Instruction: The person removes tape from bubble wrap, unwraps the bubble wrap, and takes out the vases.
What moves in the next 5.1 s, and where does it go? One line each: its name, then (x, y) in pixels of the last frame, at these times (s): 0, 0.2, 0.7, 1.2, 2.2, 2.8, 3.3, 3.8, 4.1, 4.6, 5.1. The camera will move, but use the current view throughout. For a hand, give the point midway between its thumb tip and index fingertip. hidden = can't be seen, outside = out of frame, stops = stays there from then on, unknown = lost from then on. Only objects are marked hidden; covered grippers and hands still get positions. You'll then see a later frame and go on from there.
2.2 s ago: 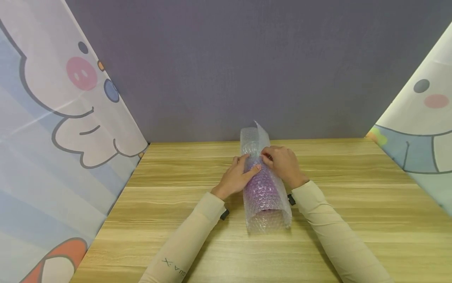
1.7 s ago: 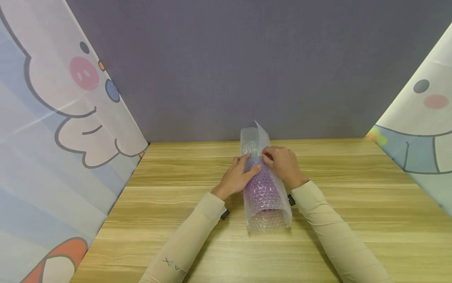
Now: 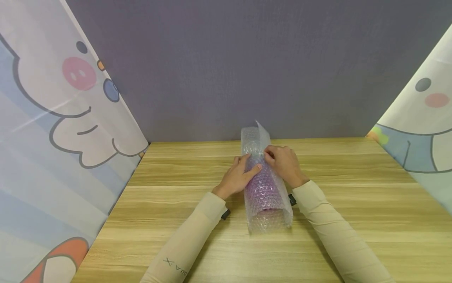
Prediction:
clear bubble wrap sheet: (264, 180) (264, 180) (264, 180) (264, 180) (266, 180) (270, 179) (272, 179) stops
right hand: (267, 155) (267, 154) (267, 155) (269, 158) (280, 156) (288, 158) (293, 161) (299, 164) (301, 165) (303, 167) (307, 170)

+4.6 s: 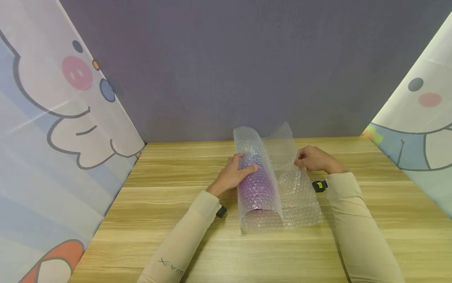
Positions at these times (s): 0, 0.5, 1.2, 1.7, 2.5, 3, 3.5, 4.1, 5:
right hand: (300, 166) (304, 170) (304, 172) (305, 163) (292, 156) (285, 169) (283, 172) (286, 175) (285, 176)

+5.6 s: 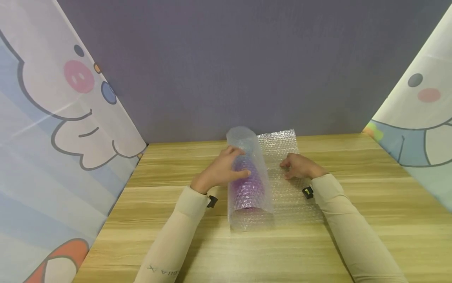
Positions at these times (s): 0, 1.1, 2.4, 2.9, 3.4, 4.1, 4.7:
left hand: (249, 164) (262, 198) (245, 173) (241, 164) (239, 158) (237, 162) (236, 168)

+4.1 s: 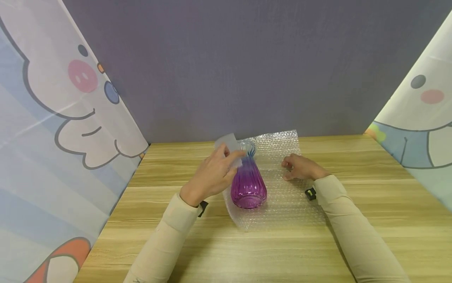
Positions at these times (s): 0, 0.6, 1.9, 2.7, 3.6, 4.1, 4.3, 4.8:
left hand: (240, 162) (238, 168) (228, 166) (221, 170) (220, 166) (218, 167) (216, 168) (217, 172)

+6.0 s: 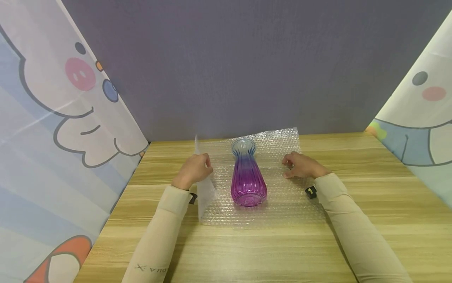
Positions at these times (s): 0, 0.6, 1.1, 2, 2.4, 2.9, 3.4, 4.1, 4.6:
left hand: (207, 170) (202, 167) (196, 172) (196, 176) (196, 175) (194, 176) (191, 178) (182, 179) (180, 183)

